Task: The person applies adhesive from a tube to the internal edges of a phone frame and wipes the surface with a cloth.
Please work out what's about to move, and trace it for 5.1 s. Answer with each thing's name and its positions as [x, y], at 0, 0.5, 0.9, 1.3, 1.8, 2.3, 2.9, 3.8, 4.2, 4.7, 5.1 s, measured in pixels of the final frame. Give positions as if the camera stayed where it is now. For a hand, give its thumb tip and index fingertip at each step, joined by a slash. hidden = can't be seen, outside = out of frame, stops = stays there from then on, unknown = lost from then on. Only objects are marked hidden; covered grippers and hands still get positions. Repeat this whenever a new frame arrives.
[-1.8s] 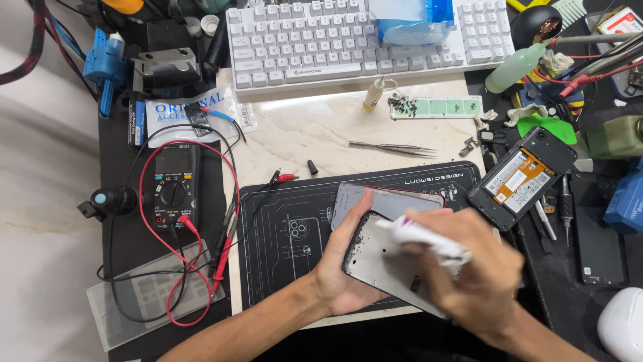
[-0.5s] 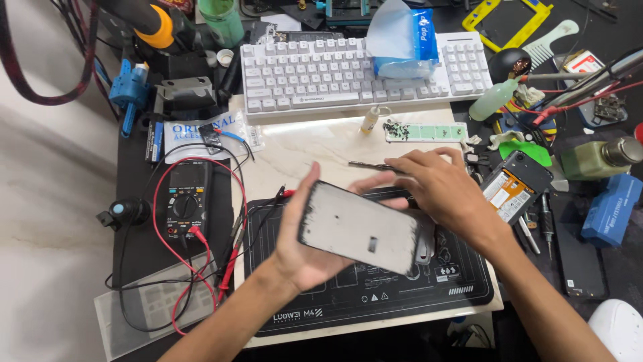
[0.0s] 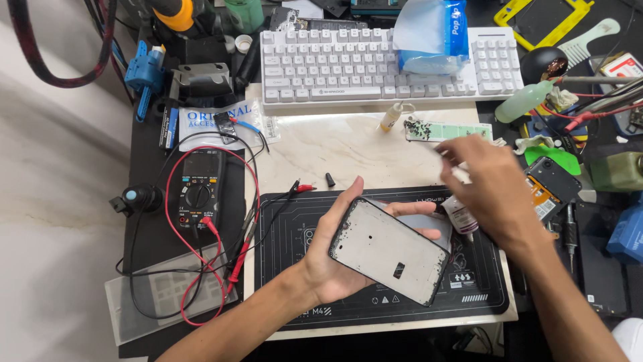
black phone frame with silver inner plate: [389, 250] [391, 259] [392, 266] [394, 266] [399, 268] [408, 259] [442, 259] [467, 288] [467, 284] [459, 279] [460, 280]
metal tweezers: [420, 183] [442, 199] [423, 203] [421, 201] [411, 204] [494, 147] [413, 180] stops
white computer mouse: [630, 340] [630, 340] [630, 340] [630, 340] [630, 340] [630, 340] [630, 340] [607, 356] [600, 351] [583, 344] [585, 341]
left hand: [354, 176]/[434, 209] [362, 185]/[418, 212] [367, 194]/[410, 227] [370, 196]/[411, 215] [362, 193]/[414, 223] [369, 185]/[442, 210] [406, 183]/[480, 214] [438, 209]/[507, 246] [438, 203]/[508, 242] [431, 200]/[500, 241] [433, 201]/[502, 241]
right hand: [444, 166]/[444, 153] [426, 219]/[429, 192] [408, 223]/[409, 203] [409, 218]/[407, 202] [407, 213]/[401, 201] [488, 159]/[477, 133] [477, 196]/[485, 175] [571, 357]/[610, 343] [568, 355]/[604, 343] [558, 339]/[599, 326] [557, 333]/[589, 324]

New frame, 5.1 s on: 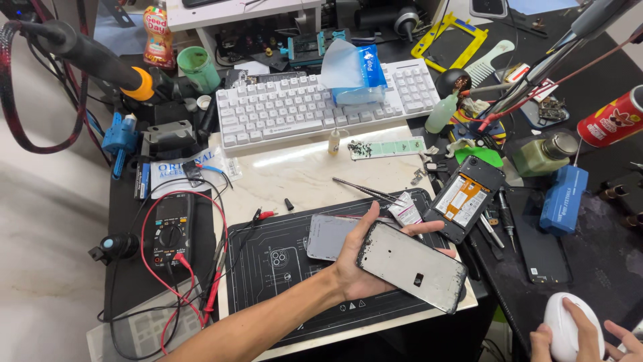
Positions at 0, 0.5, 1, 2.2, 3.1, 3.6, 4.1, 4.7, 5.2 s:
black phone frame with silver inner plate: [412, 266] [409, 265] [411, 265] [412, 264] [403, 250] [293, 184] [292, 201] [295, 199] [291, 203]
white and purple adhesive tube: [405, 210] [405, 210] [405, 210] [405, 210] [405, 210] [405, 210] [401, 209] [414, 174] [385, 159]
white computer mouse: [573, 326] [572, 326] [579, 324] [572, 324] [583, 288] stops
left hand: [373, 198]/[444, 226] [368, 196]/[441, 224] [372, 196]/[443, 227] [370, 195]/[443, 224] [357, 184]/[433, 201] [221, 149]/[295, 127] [220, 170]/[294, 148] [226, 173]/[293, 149] [227, 176]/[292, 154]
right hand: [545, 323]/[570, 307] [546, 324]/[569, 304] [556, 328]/[576, 304] [548, 324]/[568, 307] [549, 293]/[581, 283] [400, 193]/[406, 182] [393, 218]/[391, 181] [413, 172]/[411, 159] [391, 160]/[393, 143]

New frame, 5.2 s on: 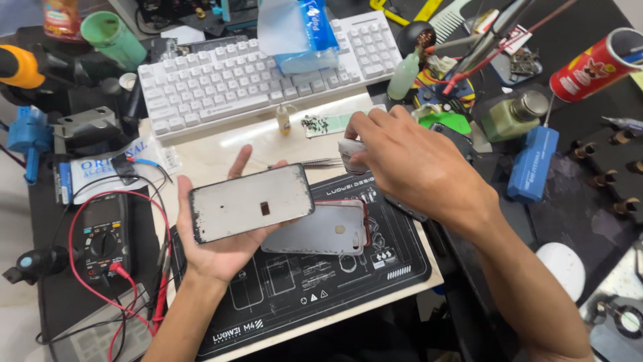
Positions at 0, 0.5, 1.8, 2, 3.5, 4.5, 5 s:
black phone frame with silver inner plate: [252, 203] [279, 220] [296, 240] stops
white and purple adhesive tube: [354, 156] [328, 143] [294, 241] [290, 244] [291, 242] stops
left hand: [175, 175]/[251, 148] [208, 179]/[290, 167] [238, 189]/[322, 190] [241, 190]/[323, 190] stops
right hand: [360, 157]/[363, 137] [352, 175]/[339, 138] [314, 245]/[281, 224] stops

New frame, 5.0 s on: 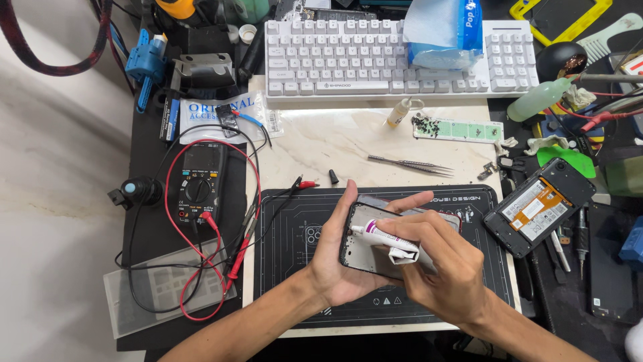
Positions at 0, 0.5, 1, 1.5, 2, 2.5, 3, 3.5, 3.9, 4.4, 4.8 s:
left hand: [346, 180]/[428, 197] [346, 183]/[427, 199] [348, 184]/[430, 200] [350, 186]/[431, 202] [349, 186]/[430, 202] [351, 186]/[431, 203] [351, 186]/[432, 202] [354, 191]/[431, 204] [355, 192]/[422, 211] [355, 196]/[419, 213] [350, 194]/[411, 217]

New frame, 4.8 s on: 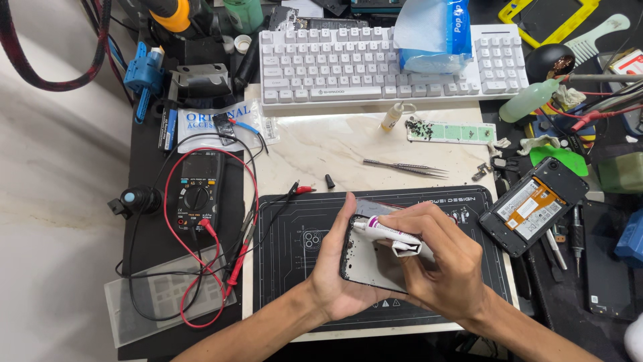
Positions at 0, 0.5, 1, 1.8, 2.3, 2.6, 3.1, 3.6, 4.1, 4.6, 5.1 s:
black phone frame with silver inner plate: [395, 255] [395, 256] [396, 257] [396, 259] [397, 260] [397, 260] [397, 260] [397, 261] [397, 261] [379, 243] [373, 231]
white and purple adhesive tube: [392, 233] [391, 233] [392, 232] [394, 231] [392, 233] [392, 233] [392, 233] [394, 231] [397, 233] [547, 145] [505, 136]
left hand: [344, 197]/[405, 218] [345, 199]/[406, 220] [349, 199]/[411, 222] [349, 199]/[412, 224] [350, 200]/[407, 224] [350, 201]/[406, 223] [350, 200]/[411, 220] [349, 201]/[407, 224] [351, 198]/[412, 216] [337, 217]/[380, 171] [335, 190]/[394, 191]
right hand: [403, 243]/[388, 217] [404, 243]/[387, 217] [404, 242]/[389, 219] [407, 242]/[390, 217] [403, 241]/[389, 218] [408, 243]/[391, 218] [401, 244]/[389, 219] [404, 246]/[391, 217] [392, 242]/[393, 223] [550, 150]/[530, 146] [515, 134]/[488, 130]

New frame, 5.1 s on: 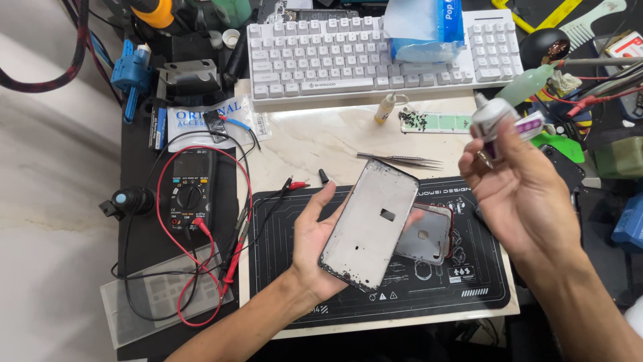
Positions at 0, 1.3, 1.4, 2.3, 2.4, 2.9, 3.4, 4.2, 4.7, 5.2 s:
black phone frame with silver inner plate: [370, 225] [375, 239] [376, 238] [376, 241] [377, 241] [377, 241] [377, 241] [377, 241] [376, 241] [371, 241]
white and purple adhesive tube: [502, 125] [366, 279] [366, 278] [365, 278] [366, 277] [366, 276] [365, 277] [366, 275] [367, 273] [372, 273]
left hand: [330, 185]/[390, 184] [361, 196]/[399, 213] [360, 196]/[398, 213] [360, 197]/[396, 218] [360, 199]/[396, 219] [359, 198]/[394, 217] [359, 199]/[396, 217] [359, 198]/[393, 214] [360, 199]/[393, 214] [351, 196]/[391, 211]
right hand: [513, 123]/[485, 120] [377, 276]/[359, 259] [378, 277]/[358, 258] [374, 281]/[360, 261] [374, 280]/[360, 259] [374, 280]/[360, 258] [372, 282]/[361, 259] [374, 280]/[360, 256] [378, 281]/[362, 257] [371, 284]/[365, 255]

